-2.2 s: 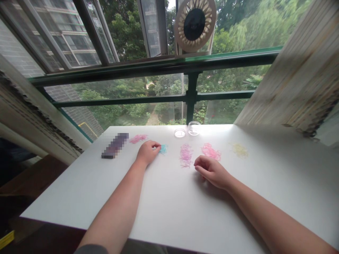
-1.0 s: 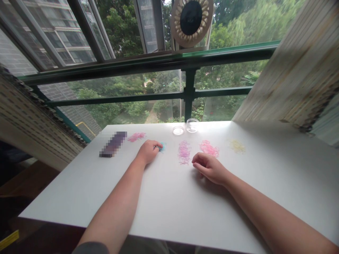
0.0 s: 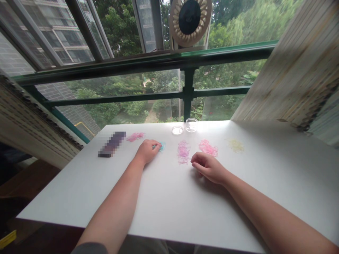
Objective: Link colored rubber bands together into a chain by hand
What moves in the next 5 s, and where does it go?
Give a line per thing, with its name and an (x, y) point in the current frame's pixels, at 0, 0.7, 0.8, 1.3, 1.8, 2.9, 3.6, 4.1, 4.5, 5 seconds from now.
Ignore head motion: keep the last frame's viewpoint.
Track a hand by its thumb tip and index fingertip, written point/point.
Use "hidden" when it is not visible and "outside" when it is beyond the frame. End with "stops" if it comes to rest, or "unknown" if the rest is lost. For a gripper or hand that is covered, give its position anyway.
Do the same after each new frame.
left hand: (159, 146)/(162, 148) (159, 148)/(162, 144) (159, 148)/(162, 143) (158, 147)/(160, 143) (157, 143)/(158, 142) (135, 145)/(131, 139) (142, 145)/(140, 139) (145, 144)/(140, 139) (140, 143)/(139, 138) (144, 142)/(143, 141)

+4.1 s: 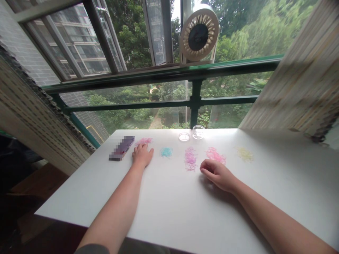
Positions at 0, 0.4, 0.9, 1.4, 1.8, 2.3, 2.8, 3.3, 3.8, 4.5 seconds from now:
pink rubber band: hidden hidden (151, 147) (198, 161) (197, 164) (201, 167) stops
left hand: (152, 149)/(148, 144) (148, 147)/(147, 143) (152, 147)/(152, 146) (198, 163)/(197, 161) (196, 166)/(195, 164) (201, 170)/(200, 165) (199, 169)/(199, 169) (201, 169)/(200, 169) (201, 169)/(200, 170) (198, 167)/(197, 167)
right hand: (202, 171)/(203, 173) (202, 171)/(204, 173) (203, 172)/(203, 174) (202, 170)/(201, 164) (203, 168)/(203, 168) (204, 170)/(204, 170) stops

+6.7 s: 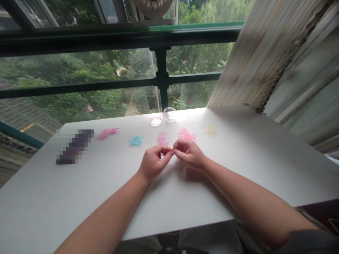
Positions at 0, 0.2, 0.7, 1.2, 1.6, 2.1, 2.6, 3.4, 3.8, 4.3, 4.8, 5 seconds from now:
left hand: (172, 154)/(172, 152) (173, 155)/(172, 153) (171, 155)/(171, 155) (171, 154)/(171, 155) (172, 154)/(171, 153) (171, 154)/(171, 155) (169, 153)/(167, 156) (169, 152)/(167, 154) stops
right hand: (174, 154)/(176, 153) (175, 153)/(176, 153) (175, 153)/(176, 154) (176, 154)/(174, 156) (176, 154)/(175, 156) (176, 154)/(176, 156) (173, 154)/(176, 154) (172, 155)/(171, 155) (175, 154)/(173, 155) (221, 130)/(217, 131) (218, 129)/(213, 130) (216, 130)/(212, 131)

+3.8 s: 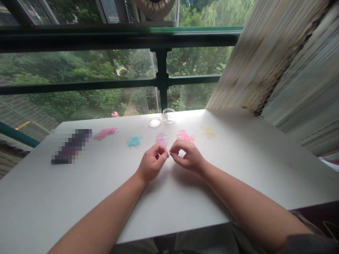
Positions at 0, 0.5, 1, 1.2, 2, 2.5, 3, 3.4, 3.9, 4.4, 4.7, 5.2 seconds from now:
yellow rubber band: hidden hidden hidden hidden hidden hidden hidden hidden (212, 131) (214, 129) (215, 129) (217, 126)
right hand: (173, 155)/(171, 156) (219, 132)/(215, 133) (216, 131)/(212, 132) (214, 132)/(210, 132) (217, 133)/(208, 130) (214, 133)/(207, 132) (215, 134)/(207, 132) (214, 134)/(206, 133) (217, 133)/(209, 127) (218, 132)/(211, 125) (219, 131)/(214, 125) (223, 128)/(220, 120)

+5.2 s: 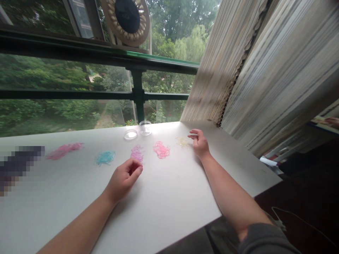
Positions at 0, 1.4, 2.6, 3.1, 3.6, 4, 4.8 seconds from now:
yellow rubber band: (190, 138) (199, 138) (143, 174) (142, 173) (142, 174) stops
pink rubber band: hidden hidden hidden hidden (54, 164) (56, 165) (65, 164)
left hand: (141, 169)/(140, 170) (137, 166)/(137, 168) (70, 166)/(65, 160) (62, 166)/(59, 161) (54, 165)/(54, 163) (54, 165)/(53, 166) (63, 163)/(60, 162)
right hand: (194, 139)/(192, 132) (199, 134)/(199, 139) (144, 172)/(147, 177) (143, 173)/(147, 177) (143, 174)/(146, 178) stops

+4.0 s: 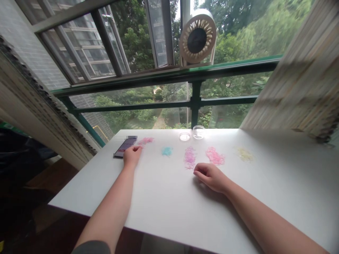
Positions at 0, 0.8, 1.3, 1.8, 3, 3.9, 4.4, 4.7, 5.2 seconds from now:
pink rubber band: (141, 148) (146, 148) (150, 150) (182, 160) (195, 170) (194, 169) (194, 169) (193, 167) (192, 166)
left hand: (141, 148)/(140, 148) (145, 148)/(144, 146) (150, 150)/(149, 149) (181, 161)/(179, 159) (195, 173)/(195, 170) (193, 170)/(194, 169) (192, 170)/(194, 171) (192, 169)/(193, 171) (190, 166)/(191, 169)
right hand: (195, 173)/(197, 178) (196, 173)/(198, 178) (197, 175)/(198, 179) (196, 176)/(196, 176) (197, 170)/(198, 171) (199, 172)/(199, 173) (200, 169)/(200, 171) (199, 169)/(198, 171) (238, 154)/(236, 155)

